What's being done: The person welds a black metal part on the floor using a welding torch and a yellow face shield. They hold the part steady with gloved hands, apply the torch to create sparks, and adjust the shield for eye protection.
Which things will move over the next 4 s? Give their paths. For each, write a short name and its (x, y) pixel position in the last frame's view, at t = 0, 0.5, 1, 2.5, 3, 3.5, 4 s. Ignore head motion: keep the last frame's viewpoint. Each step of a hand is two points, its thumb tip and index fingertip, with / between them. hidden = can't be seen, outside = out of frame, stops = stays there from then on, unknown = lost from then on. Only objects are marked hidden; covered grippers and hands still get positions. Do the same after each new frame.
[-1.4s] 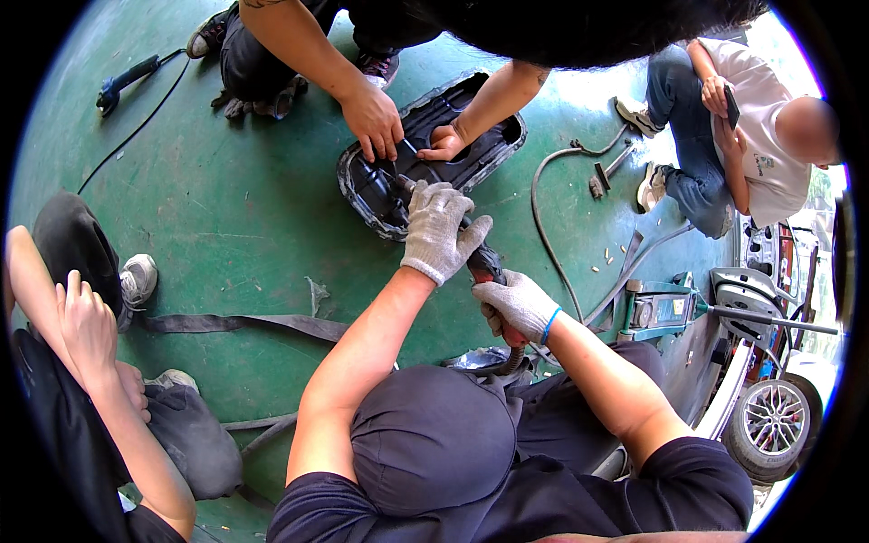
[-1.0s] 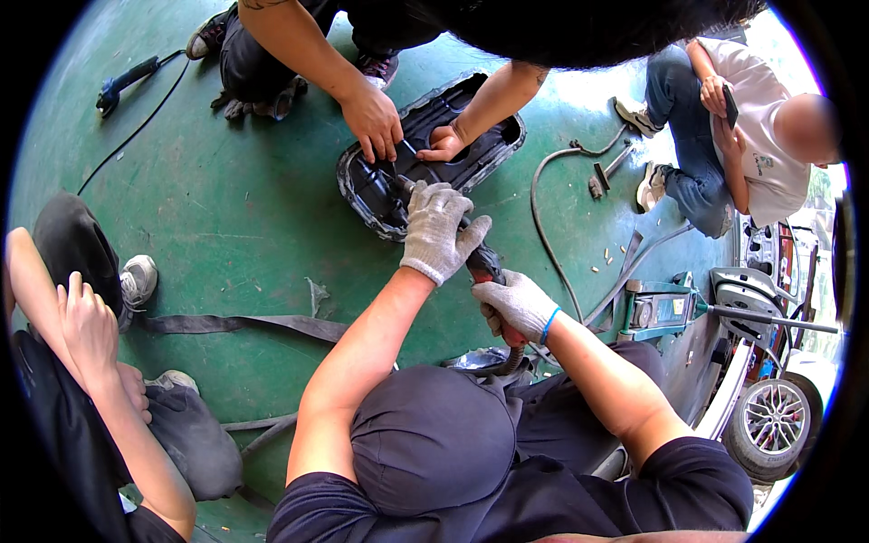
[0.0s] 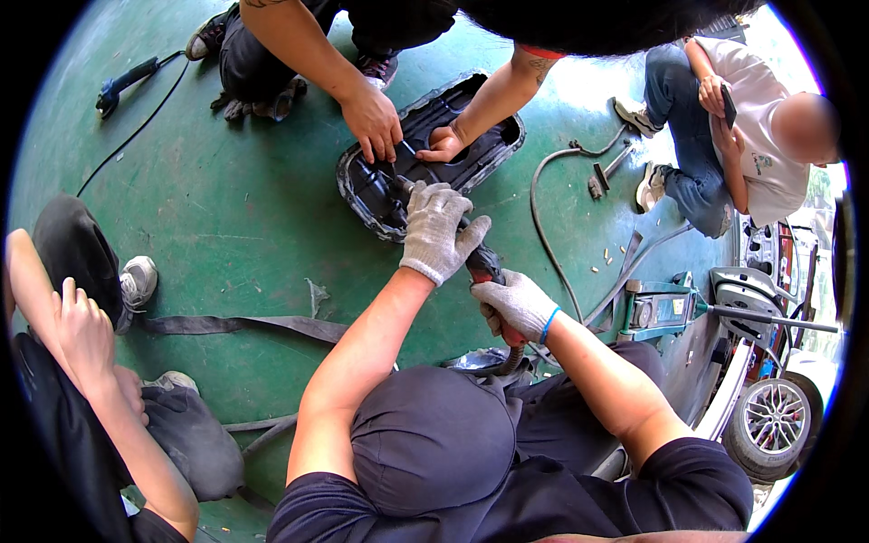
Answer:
welding torch with red and black handle: (479, 255) (480, 254) (481, 260) (484, 266) (478, 274) (452, 292) (373, 271)
welding ground clamp with cable: hidden hidden hidden hidden (486, 222) (486, 222) (465, 235)
left hand: (484, 221)/(468, 210) (483, 221)/(468, 210) (484, 224)/(469, 212) (487, 231)/(472, 219) (488, 247)/(465, 241) (439, 269)/(415, 277) (349, 261)/(333, 269)
right hand: (476, 292)/(484, 295) (476, 291)/(484, 296) (477, 294)/(486, 298) (479, 301)/(487, 303) (475, 314)/(481, 314) (495, 258)/(495, 251) (432, 221)/(443, 235)

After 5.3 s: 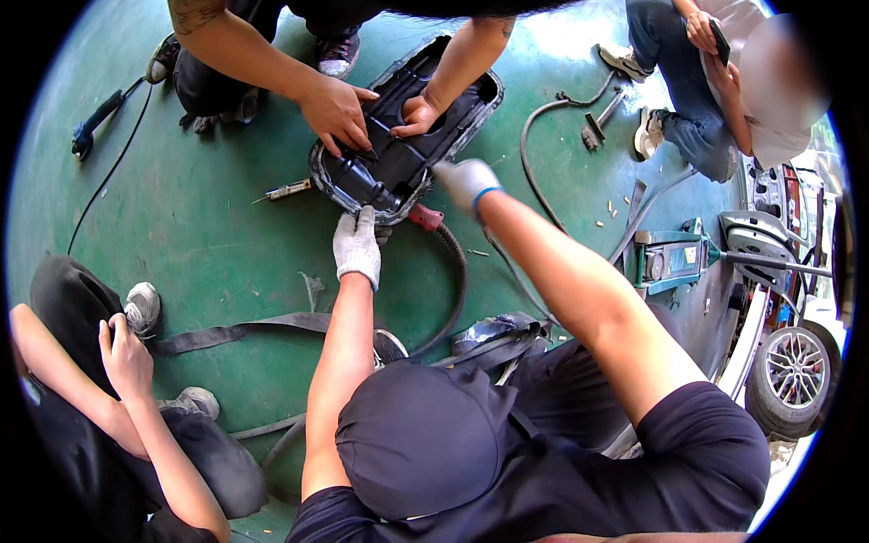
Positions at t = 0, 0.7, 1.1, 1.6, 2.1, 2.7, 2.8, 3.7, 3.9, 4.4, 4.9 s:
welding ground clamp with cable: (445, 185) (425, 204) (439, 192) (453, 181) (444, 186) (423, 204) (425, 201) (432, 199) (435, 204) (426, 206) (422, 185)
right hand: (432, 172)/(447, 188) (417, 191)/(431, 206) (432, 177)/(445, 194) (439, 167)/(446, 192) (433, 176)/(440, 191) (427, 177)/(435, 190) (420, 185)/(429, 198) (425, 182)/(429, 193) (431, 185)/(435, 196) (415, 203)/(428, 201) (408, 178)/(436, 194)

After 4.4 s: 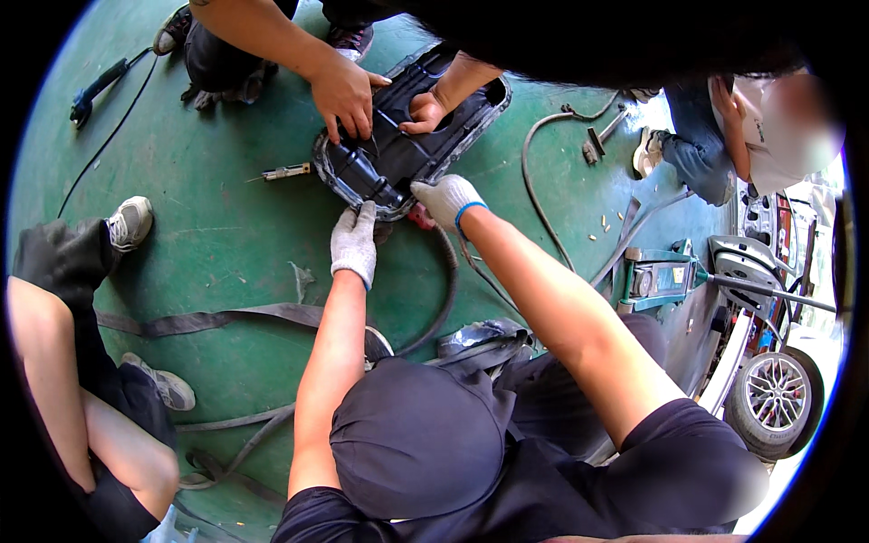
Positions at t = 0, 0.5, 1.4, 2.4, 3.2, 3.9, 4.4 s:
welding ground clamp with cable: (430, 204) (438, 181) (438, 188) (435, 188) (429, 178) stops
left hand: (370, 201)/(376, 206) (369, 202)/(377, 211) (353, 215)/(357, 219) (374, 204)/(376, 210) (373, 202)/(376, 210) (365, 210)/(369, 214) (343, 207)/(351, 212)
right hand: (415, 200)/(428, 200) (410, 175)/(437, 193) (423, 181)/(429, 181) (429, 184)/(427, 183) (421, 186)/(423, 180) (418, 168)/(430, 176) (418, 160)/(437, 164)

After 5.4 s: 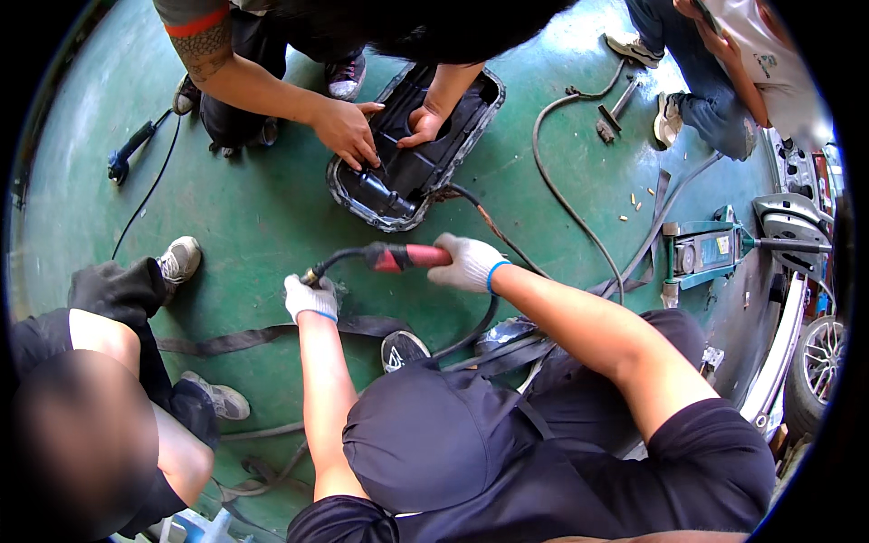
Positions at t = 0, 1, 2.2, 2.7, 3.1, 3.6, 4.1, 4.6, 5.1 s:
welding torch with red and black handle: (377, 255) (504, 303) (498, 250) (496, 227) (491, 221) (494, 219) (498, 218) (493, 218) (490, 217)
left hand: (290, 275)/(302, 274) (476, 213)/(477, 227) (422, 171)/(427, 181) (427, 158)/(433, 168) (422, 154)/(436, 168) (422, 153)/(442, 170) (426, 151)/(445, 168) (418, 155)/(439, 173) (416, 155)/(437, 173)
right hand: (436, 275)/(442, 254) (494, 340)/(507, 335) (494, 287)/(497, 278) (488, 261)/(492, 257) (484, 252)/(486, 250) (486, 250)/(484, 248) (491, 245)/(486, 246) (485, 248)/(483, 249) (479, 248)/(478, 248)

